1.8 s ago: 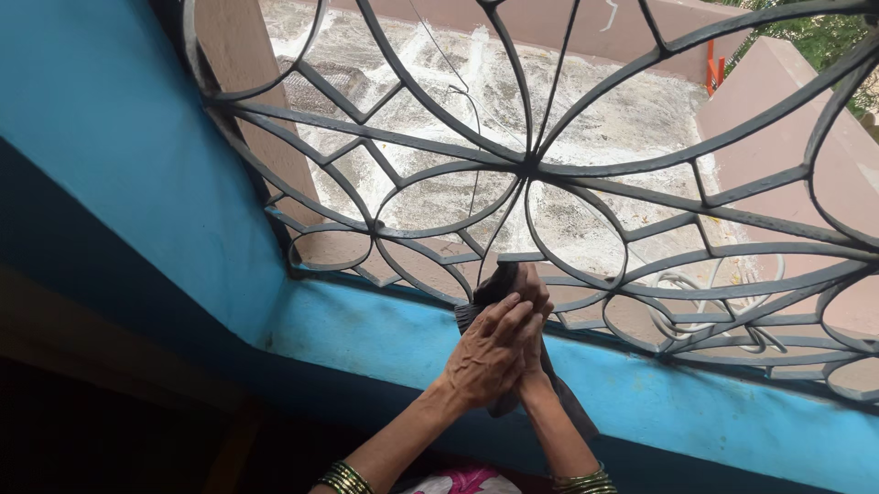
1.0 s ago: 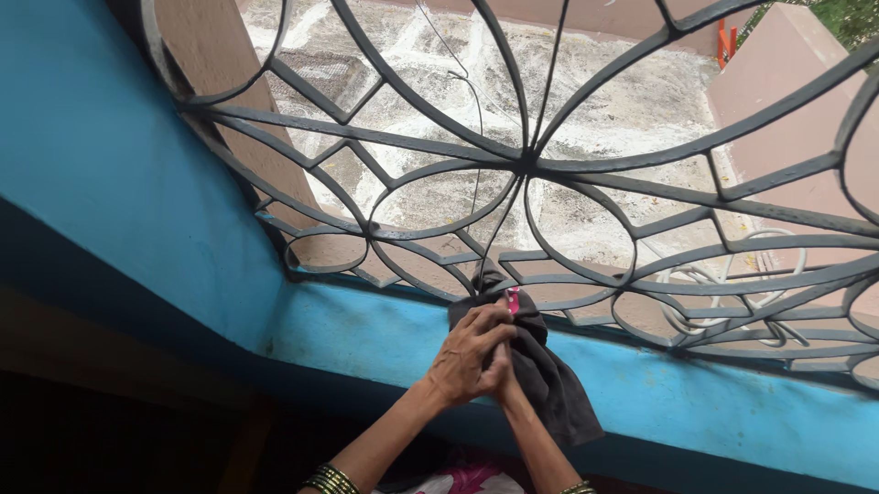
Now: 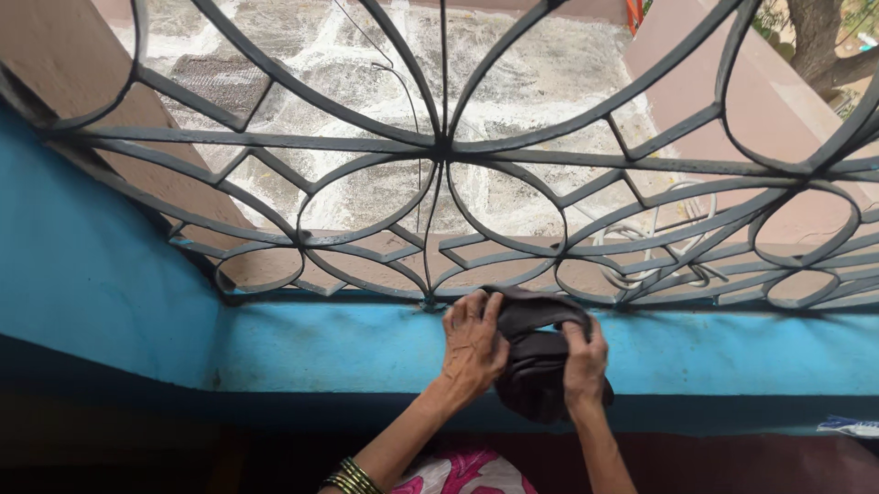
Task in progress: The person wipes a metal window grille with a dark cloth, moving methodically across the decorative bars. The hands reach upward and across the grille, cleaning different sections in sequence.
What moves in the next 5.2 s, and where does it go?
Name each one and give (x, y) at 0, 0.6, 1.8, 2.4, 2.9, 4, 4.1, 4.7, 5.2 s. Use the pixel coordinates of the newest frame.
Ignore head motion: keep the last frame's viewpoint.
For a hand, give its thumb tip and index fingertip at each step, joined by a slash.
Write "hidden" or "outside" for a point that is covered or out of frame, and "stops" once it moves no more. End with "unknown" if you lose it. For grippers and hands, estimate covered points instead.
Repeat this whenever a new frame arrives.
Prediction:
dark cloth with pink polka-dot patch: (534, 354) (566, 364) (532, 395) (533, 355) (546, 399) (634, 413) (642, 399) (606, 400) (663, 249)
left hand: (502, 340)/(497, 298) (538, 330)/(543, 292) (535, 340)/(525, 295) (545, 364)/(530, 315) (596, 342)/(597, 303) (680, 376)/(706, 325) (676, 360)/(703, 316) (650, 363)/(667, 325) (721, 321)/(743, 295)
right hand: (573, 319)/(568, 313) (564, 289)/(549, 277) (521, 312)/(535, 279) (525, 329)/(521, 303) (531, 298)/(555, 265) (633, 302)/(640, 273) (632, 289)/(646, 258) (591, 309)/(596, 274) (687, 223)/(709, 188)

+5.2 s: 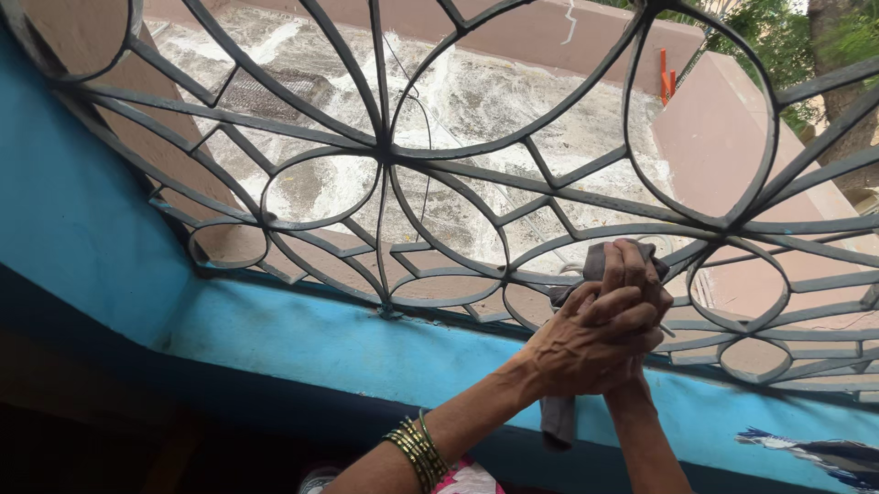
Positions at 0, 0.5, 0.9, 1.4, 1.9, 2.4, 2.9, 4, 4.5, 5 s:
dark cloth with pink polka-dot patch: (591, 281) (558, 359) (609, 225) (547, 260) (623, 273) (657, 334) (583, 255) (725, 83) (689, 188) (827, 141)
left hand: (636, 361)/(657, 337) (543, 388)/(563, 357) (617, 341)/(648, 315) (585, 361)/(613, 342) (686, 362)/(728, 342) (799, 439)/(847, 406) (704, 270)/(732, 231) (743, 232)/(799, 185) (750, 198)/(819, 128) (832, 316)/outside
right hand: (612, 259)/(636, 230) (505, 310)/(506, 286) (607, 252)/(636, 238) (550, 265)/(569, 226) (634, 273)/(635, 244) (673, 247)/(685, 215) (608, 201)/(622, 167) (640, 120)/(660, 81) (650, 123)/(667, 84) (788, 176)/(814, 123)

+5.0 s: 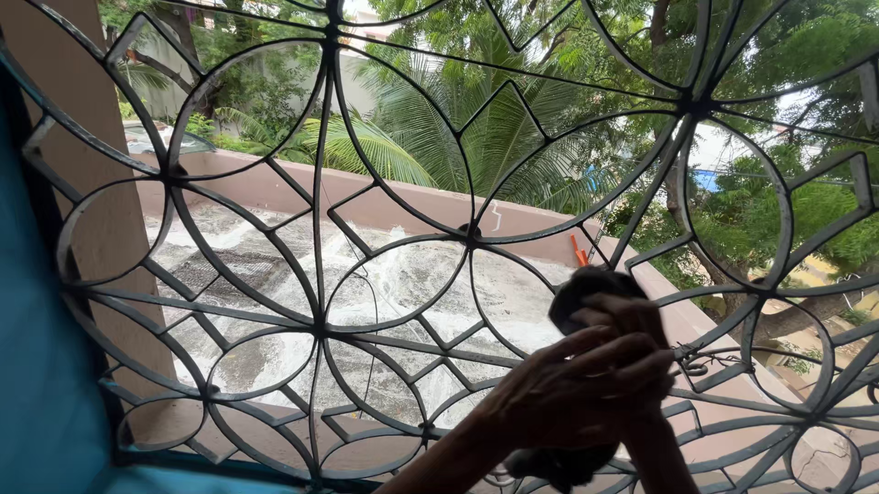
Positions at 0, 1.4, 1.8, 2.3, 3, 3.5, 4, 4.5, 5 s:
dark cloth with pink polka-dot patch: (584, 309) (562, 290) (559, 350) (521, 297) (491, 395) (522, 381) (557, 297) (483, 257) (509, 260)
left hand: (624, 424)/(664, 390) (622, 381)/(638, 347) (597, 341)/(610, 298) (587, 366)/(613, 343) (559, 337)/(571, 288) (519, 404)/(501, 302) (552, 347)/(533, 283) (458, 232)/(442, 215) (504, 159)/(476, 113)
right hand: (577, 330)/(578, 299) (545, 294)/(562, 264) (550, 273)/(571, 247) (524, 300)/(545, 272) (529, 279)/(535, 265) (555, 311)/(538, 293) (607, 219)/(597, 182) (589, 295)/(596, 260) (532, 197)/(561, 124)

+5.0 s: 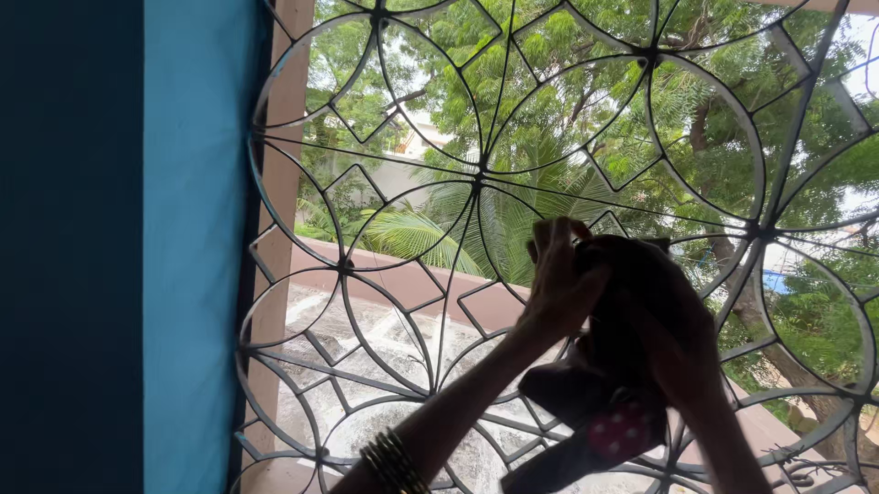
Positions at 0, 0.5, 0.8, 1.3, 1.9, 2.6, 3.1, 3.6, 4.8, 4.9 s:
dark cloth with pink polka-dot patch: (618, 343) (740, 214) (718, 179) (685, 251) (715, 191) (745, 103) (763, 187) (771, 181) (767, 322) (777, 326)
left hand: (609, 266)/(586, 233) (667, 159)/(672, 99) (659, 177)/(650, 114) (631, 157)/(614, 104) (614, 172)/(606, 112) (609, 175)/(602, 117) (620, 178)/(609, 116) stops
right hand: (637, 295)/(658, 245) (652, 149)/(658, 128) (677, 169)/(706, 158) (636, 122)/(651, 122) (715, 199)/(722, 181) (703, 115)/(721, 79) (744, 232)/(743, 188) (679, 138)/(670, 113) (740, 246)/(750, 206) (742, 245)/(754, 215)

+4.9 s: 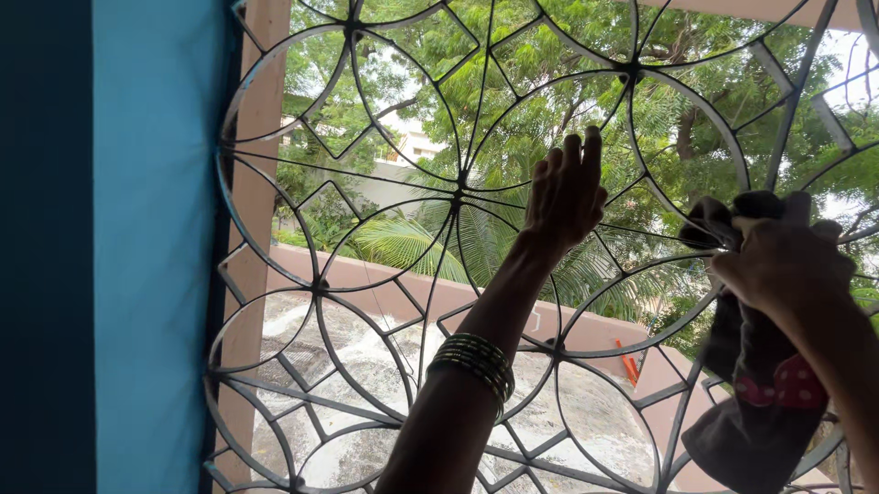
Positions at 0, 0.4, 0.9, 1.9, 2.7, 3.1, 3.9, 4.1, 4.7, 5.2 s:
dark cloth with pink polka-dot patch: (762, 350) (647, 233) (688, 277) (549, 252) (587, 181) (533, 287) (687, 184) (688, 175) (815, 121) (647, 207)
left hand: (600, 195)/(590, 129) (597, 189)/(586, 134) (600, 187)/(587, 133) (496, 180)/(494, 139) (480, 195)/(493, 139) (482, 197)/(487, 143) (623, 81)/(620, 55) (621, 80)/(617, 66) (618, 83)/(614, 69) (615, 97)/(614, 68)
right hand: (726, 266)/(737, 235) (636, 107)/(648, 111) (644, 215)/(661, 175) (496, 169)/(513, 166) (581, 129)/(591, 87) (540, 215)/(536, 176) (657, 68)/(651, 67) (674, 74)/(667, 48) (804, 7)/outside (672, 139)/(677, 89)

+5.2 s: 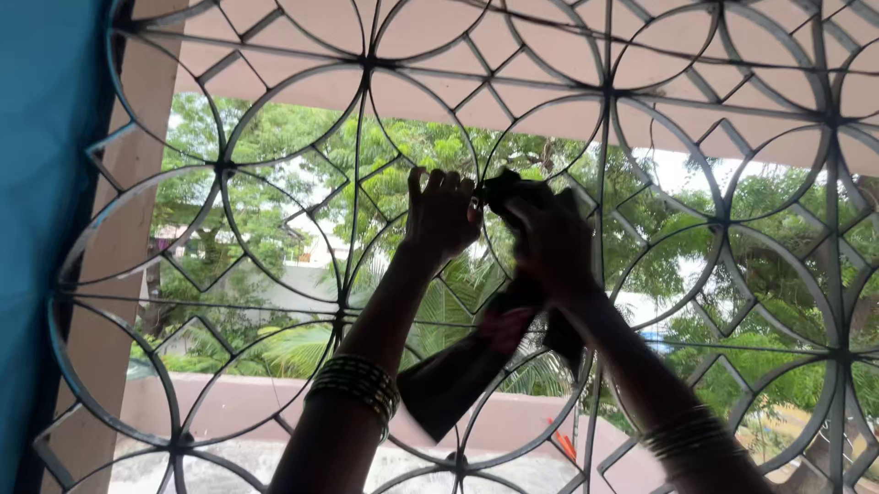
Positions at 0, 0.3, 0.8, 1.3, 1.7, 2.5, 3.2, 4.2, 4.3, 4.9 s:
dark cloth with pink polka-dot patch: (515, 302) (557, 343) (531, 239) (469, 268) (405, 221) (446, 247) (409, 216) (458, 261) (475, 210) (462, 193)
left hand: (472, 212)/(467, 189) (471, 208)/(464, 182) (467, 208)/(464, 182) (403, 218)/(391, 170) (394, 208)/(378, 156) (394, 207)/(379, 157) (381, 207)/(364, 151) (388, 210)/(379, 168) stops
right hand: (522, 243)/(516, 205) (546, 269)/(538, 236) (522, 134)/(518, 114) (450, 172)/(464, 135) (412, 123)/(427, 84) (413, 144)/(445, 139) (365, 120)/(383, 99) (451, 154)/(446, 115) (446, 99)/(453, 79) (438, 108)/(474, 83)

